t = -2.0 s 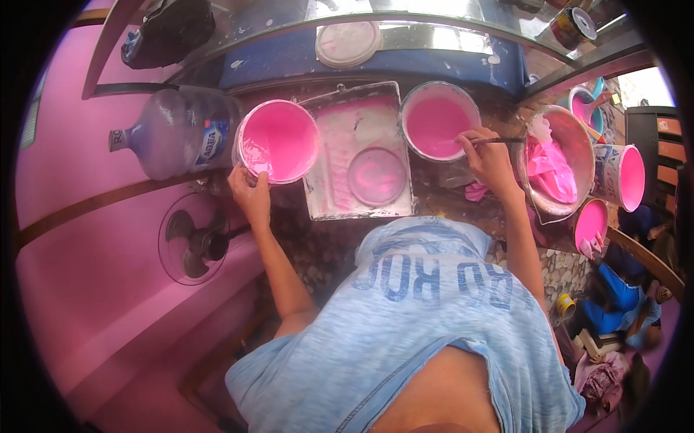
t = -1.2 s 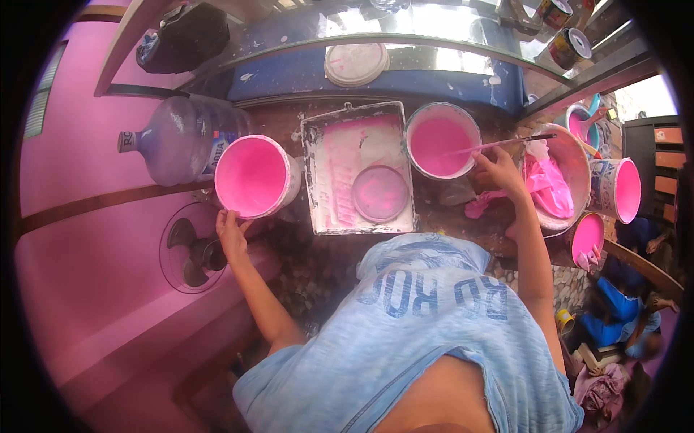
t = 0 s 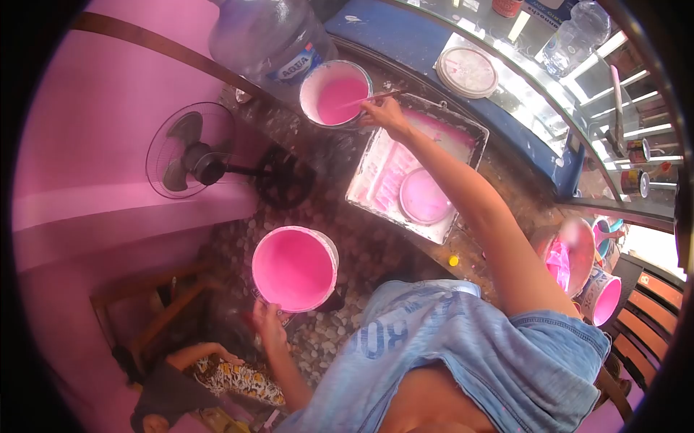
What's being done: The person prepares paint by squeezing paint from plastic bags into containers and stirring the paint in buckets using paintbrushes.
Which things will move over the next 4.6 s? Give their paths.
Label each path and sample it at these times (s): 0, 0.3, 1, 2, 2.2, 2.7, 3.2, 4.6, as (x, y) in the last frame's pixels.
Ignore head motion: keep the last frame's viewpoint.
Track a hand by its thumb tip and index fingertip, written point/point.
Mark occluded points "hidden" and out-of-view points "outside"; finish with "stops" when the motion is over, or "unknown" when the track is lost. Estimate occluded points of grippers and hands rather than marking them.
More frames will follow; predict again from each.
white bucket of pink paint: (295, 268) (304, 270) (429, 221) (520, 196) stops
small teal paint tub: (336, 94) (346, 89) (354, 83) stops
thin black-handled paintbrush: (371, 99) (385, 88) hidden hidden hidden hidden hidden hidden
plastic bag of pink paint: (557, 263) (557, 263) (557, 263) (556, 259) (561, 263) (587, 276) (601, 267) (581, 245)
left hand: (274, 300)/(270, 296) (279, 303)/(275, 295) (382, 263)/(377, 229) (510, 223)/(499, 217) (561, 277)/(564, 247) (586, 291)/(610, 254) (601, 282)/(608, 266) (593, 268)/(581, 233)
right hand: (360, 103)/(366, 104) (368, 93)/(375, 97) (554, 261)/(552, 258) (570, 274)/(570, 273) (580, 268)/(580, 268) (615, 297)/(616, 291) (590, 294)/(626, 285) (594, 271)/(590, 252)

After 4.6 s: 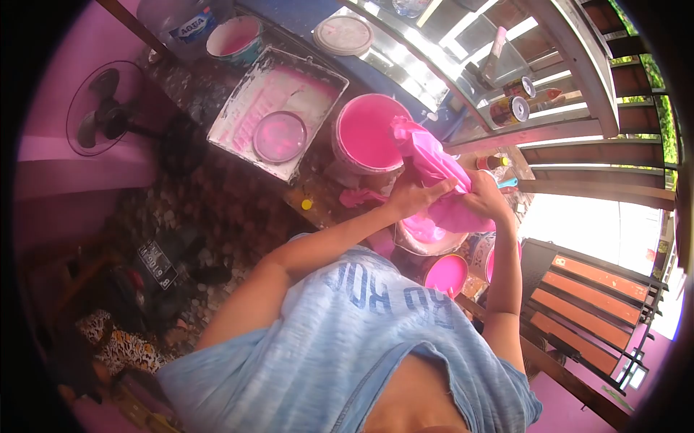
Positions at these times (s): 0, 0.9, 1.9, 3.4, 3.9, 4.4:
plastic bag of pink paint: (440, 173) (411, 167) (412, 174) stops
left hand: (451, 186)/(433, 155) (412, 148)/(417, 149) (405, 143)/(408, 152) (395, 150)/(404, 146) (395, 150)/(402, 149) (394, 151)/(395, 152)
right hand: (455, 193)/(449, 174) (423, 185)/(423, 177) (419, 185)/(413, 165) (424, 187)/(419, 176) stops

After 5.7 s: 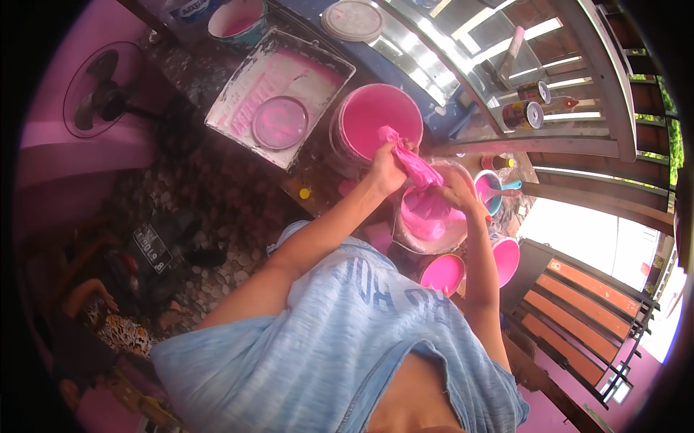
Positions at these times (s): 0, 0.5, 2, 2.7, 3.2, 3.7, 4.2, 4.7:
plastic bag of pink paint: (420, 172) (419, 174) (418, 177) (418, 177) (434, 191) (440, 197) (431, 197) (431, 197)
left hand: (396, 138)/(403, 140) (391, 137)/(396, 144) (390, 138)/(392, 147) (395, 140)/(395, 149) (443, 193)/(448, 174) (396, 228)/(407, 213) (300, 184)/(304, 176) (278, 98)/(272, 93)
right hand: (428, 189)/(424, 174) (426, 190)/(423, 173) (431, 191)/(425, 174) (427, 190)/(424, 173) (433, 200)/(434, 183) (442, 204)/(449, 192) (442, 220)/(454, 215) (399, 235)/(408, 244)

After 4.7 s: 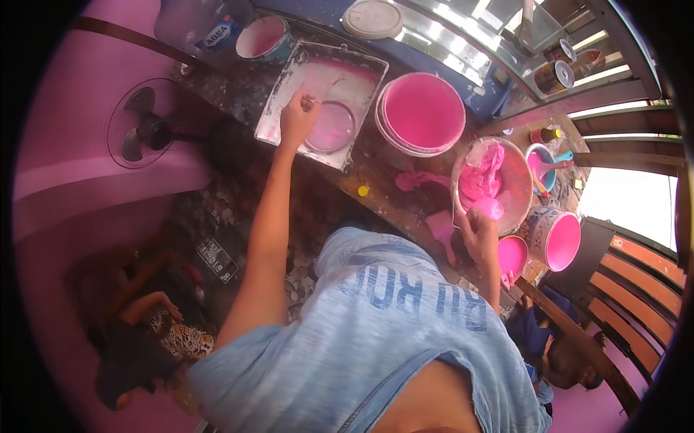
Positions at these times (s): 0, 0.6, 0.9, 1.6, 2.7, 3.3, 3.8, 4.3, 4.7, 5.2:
thin black-handled paintbrush: hidden hidden (236, 34) (376, 23) (449, 138) (471, 145) (455, 140) (459, 168) (446, 178) (450, 181)
left hand: (319, 102)/(313, 99) (272, 17)/(269, 15) (231, 29)/(235, 27) (352, 22)/(372, 10) (391, 90)/(391, 89) (390, 94)/(395, 84) (387, 96)/(393, 85) (405, 98)/(412, 84) stops
right hand: (457, 217)/(467, 226) (407, 128)/(411, 128) (399, 91)/(404, 90) (430, 56)/(454, 32) (439, 131)/(438, 128) (454, 133)/(453, 131) (443, 131)/(442, 129) (447, 149)/(444, 149) (439, 160)/(436, 159) (443, 163)/(439, 161)

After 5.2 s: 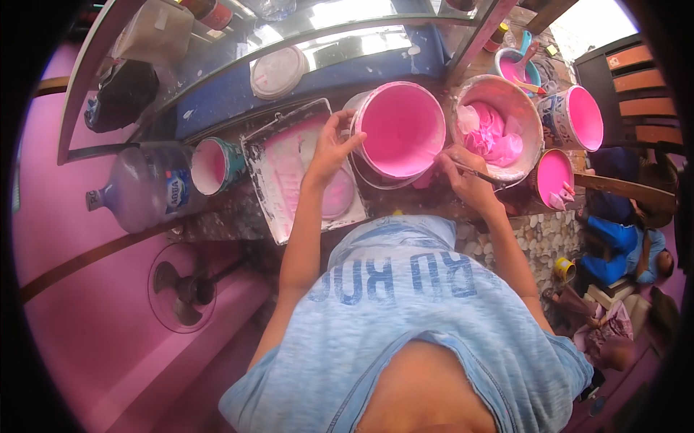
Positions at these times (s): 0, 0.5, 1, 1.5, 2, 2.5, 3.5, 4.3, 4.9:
thin black-handled paintbrush: (461, 167) (456, 162) (452, 154) (454, 158) (454, 159) (458, 148) (467, 160) (450, 162) (457, 152)
right hand: (443, 156)/(438, 157) (442, 155)/(436, 156) (434, 152)/(431, 150) (437, 152)/(433, 153) (437, 147)/(435, 149) (439, 143)/(436, 142) (451, 152)/(450, 152) (443, 159)/(438, 152) (440, 147)/(434, 145)

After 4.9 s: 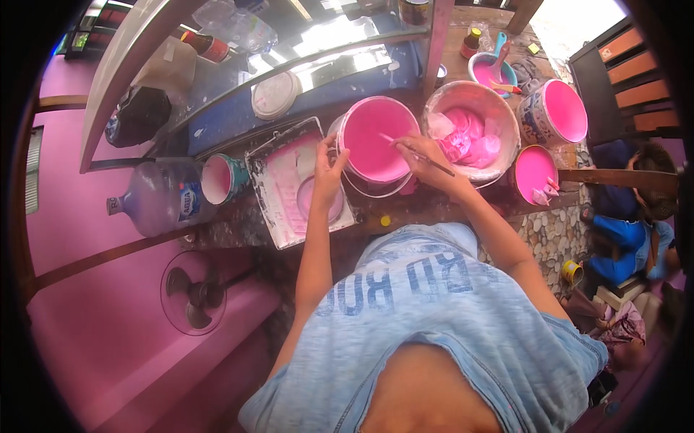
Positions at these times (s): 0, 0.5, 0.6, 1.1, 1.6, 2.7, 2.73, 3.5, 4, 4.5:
thin black-handled paintbrush: (418, 155) (440, 161) (437, 164) (430, 166) (431, 166) (426, 168) (427, 171) (432, 164) (438, 158) (424, 169)
right hand: (401, 152)/(397, 150) (421, 155)/(419, 153) (422, 158)/(420, 156) (419, 166)/(416, 166) (418, 165)/(413, 165) (414, 164)/(409, 159) (414, 168)/(409, 164) (419, 160)/(413, 156) (417, 158)/(412, 155) (413, 164)/(408, 160)

